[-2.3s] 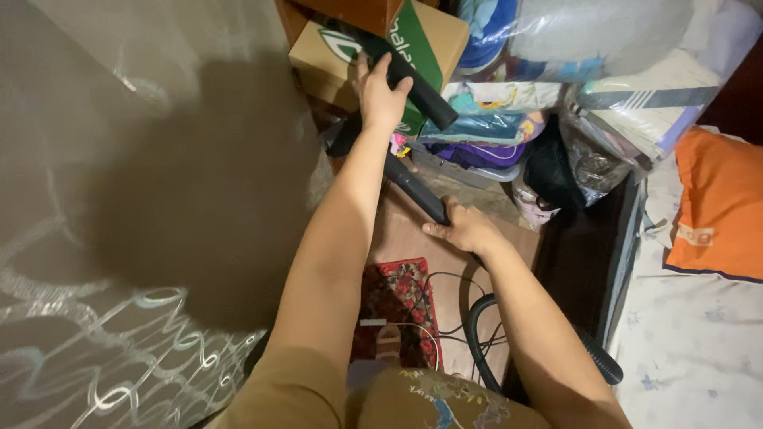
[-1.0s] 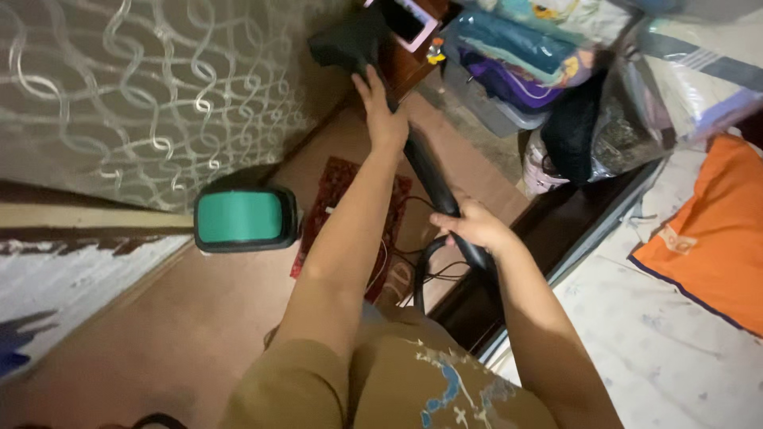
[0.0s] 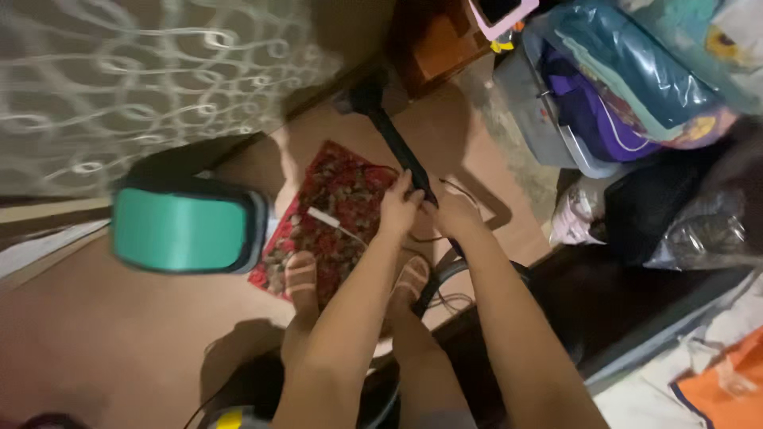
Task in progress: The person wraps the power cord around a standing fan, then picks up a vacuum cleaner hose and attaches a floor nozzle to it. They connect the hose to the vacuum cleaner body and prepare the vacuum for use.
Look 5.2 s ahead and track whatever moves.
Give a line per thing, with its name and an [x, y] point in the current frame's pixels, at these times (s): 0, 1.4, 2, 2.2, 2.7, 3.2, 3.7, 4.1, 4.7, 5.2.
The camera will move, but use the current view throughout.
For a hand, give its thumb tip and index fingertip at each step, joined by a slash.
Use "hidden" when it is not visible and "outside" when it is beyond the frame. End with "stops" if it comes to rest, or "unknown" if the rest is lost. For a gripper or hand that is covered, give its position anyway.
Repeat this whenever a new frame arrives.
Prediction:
black vacuum wand with floor nozzle: [387, 133] [376, 121] [377, 113] [375, 112] [358, 126] [309, 152] [295, 161] [282, 162] [274, 178] [263, 192]
black ribbed vacuum hose: [513, 269] [495, 209] [503, 213] [506, 211] [500, 200] [472, 171] [458, 160] [446, 167] [419, 184] [407, 188]
green trash bin with swing lid: [191, 226] [191, 226] [191, 226] [191, 226] [191, 226] [191, 226] [191, 226] [191, 226] [135, 267] [106, 305]
left hand: [420, 191]/[407, 168] [391, 140]/[397, 120] [391, 138]/[387, 110] [394, 138]/[388, 108] [377, 142]/[376, 115] [339, 161]/[321, 139] [328, 166]/[311, 144] [307, 170]/[287, 151] [279, 204]/[268, 198] [212, 237]/[207, 236]
right hand: [425, 205]/[431, 167] [409, 141]/[410, 133] [409, 142]/[416, 150] [412, 147]/[413, 135] [410, 154]/[406, 145] [358, 159]/[360, 155] [353, 173]/[345, 157] [327, 165]/[320, 153] [323, 179]/[303, 170] [312, 198]/[294, 183]

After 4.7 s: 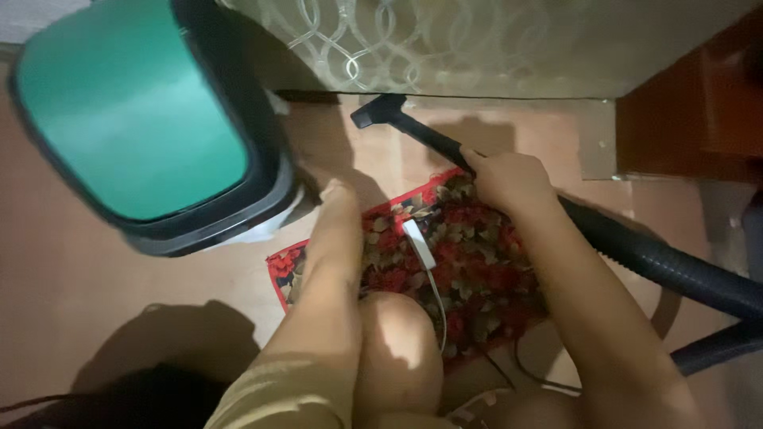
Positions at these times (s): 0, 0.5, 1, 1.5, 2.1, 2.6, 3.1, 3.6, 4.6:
black vacuum wand with floor nozzle: [420, 131] [391, 140] [359, 137] [477, 164] [646, 226] [678, 240] [646, 213] [612, 177] [624, 151]
black ribbed vacuum hose: [680, 272] [659, 263] [631, 272] outside outside outside outside outside outside
green trash bin with swing lid: [161, 137] [99, 174] [110, 184] [110, 184] [110, 184] [110, 184] [110, 184] hidden hidden
left hand: [374, 191]/[364, 179] [272, 174]/[266, 173] [363, 147]/[351, 129] [478, 161]/[457, 141] [625, 246]/[635, 207] [652, 253]/[661, 213] [634, 235]/[638, 187] [616, 214]/[618, 185] [684, 194]/[720, 185]
right hand: [489, 174]/[464, 147] [453, 192]/[440, 156] [415, 205]/[397, 158] [590, 238]/[596, 207] outside outside [760, 290]/outside [710, 257]/[737, 262] outside

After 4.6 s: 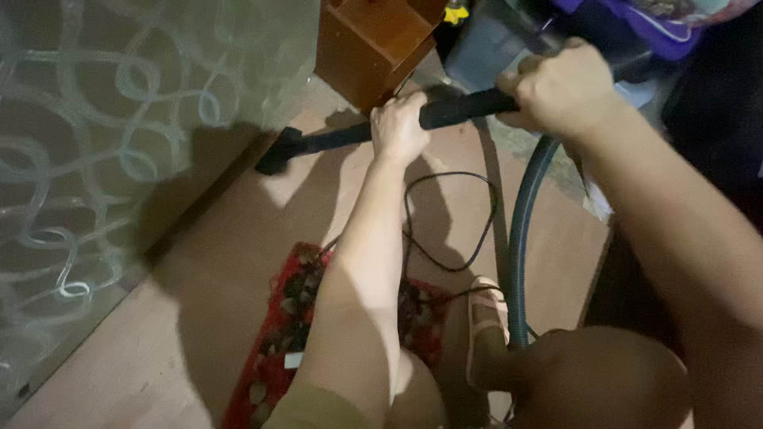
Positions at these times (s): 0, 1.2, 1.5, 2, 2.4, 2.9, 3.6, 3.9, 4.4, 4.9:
black vacuum wand with floor nozzle: [364, 132] [393, 119] [409, 105] [400, 128] [353, 136] [309, 185] [326, 169] [288, 206] [361, 147] [329, 136]
black ribbed vacuum hose: [536, 167] [639, 135] [639, 166] [640, 172] [639, 112] [534, 79] [568, 106] [587, 95] [550, 115] [530, 111]
left hand: [418, 121]/[427, 100] [358, 125]/[359, 110] [380, 116]/[382, 97] [378, 147]/[375, 119] [340, 157]/[324, 132] [355, 154]/[347, 135] [388, 151]/[389, 134] [371, 136]/[355, 120] [407, 122]/[408, 92] [377, 90]/[379, 55]
right hand: [502, 123]/[508, 88] [511, 111]/[513, 107] [424, 99]/[426, 99] [417, 127]/[413, 117] [444, 109]/[442, 110] [408, 130]/[388, 115] [455, 130]/[444, 103] [476, 93]/[488, 62] [424, 62]/[434, 41] [415, 73]/[412, 58]

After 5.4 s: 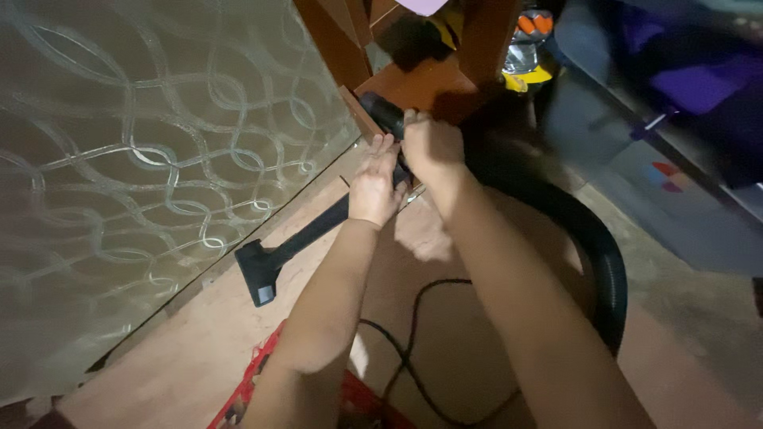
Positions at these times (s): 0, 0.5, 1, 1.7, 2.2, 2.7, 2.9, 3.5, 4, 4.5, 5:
black vacuum wand with floor nozzle: [320, 225] [319, 227] [323, 225] [332, 220] [323, 224] [325, 222] [331, 218] [329, 215] [314, 218] [305, 217] [289, 269]
black ribbed vacuum hose: [590, 232] [581, 234] [630, 256] [622, 307] [610, 299] [610, 289] [608, 291] [518, 403] [603, 275] outside [612, 308]
left hand: [402, 186]/[397, 144] [402, 186]/[395, 144] [402, 177]/[397, 141] [423, 157]/[420, 140] [418, 158]/[417, 142] [422, 161]/[420, 142] [424, 161]/[424, 143] [426, 162]/[424, 143] [398, 167]/[398, 141] [393, 162]/[392, 134] [376, 260]/[384, 233]
right hand: [409, 135]/[416, 123] [407, 120]/[409, 103] [439, 186]/[427, 137] [443, 156]/[470, 119] [441, 146]/[462, 112] [434, 132]/[442, 103] [448, 124]/[459, 86] [419, 121]/[419, 93] [409, 131]/[415, 101] [410, 97]/[417, 73] [398, 216]/[394, 175]

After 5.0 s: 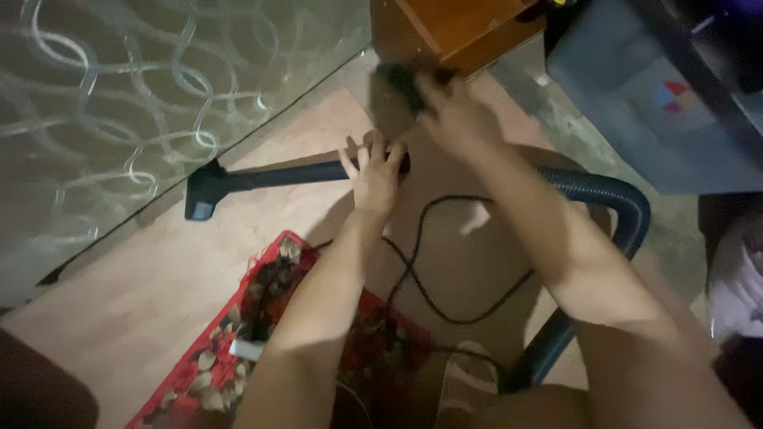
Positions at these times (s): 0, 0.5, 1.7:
black ribbed vacuum hose: [622, 200] [623, 221] [602, 220]
left hand: [390, 171]/[400, 142] [391, 187]/[397, 166] [392, 194]/[398, 163]
right hand: [426, 119]/[425, 75] [415, 180]/[408, 153] [407, 156]/[408, 139]

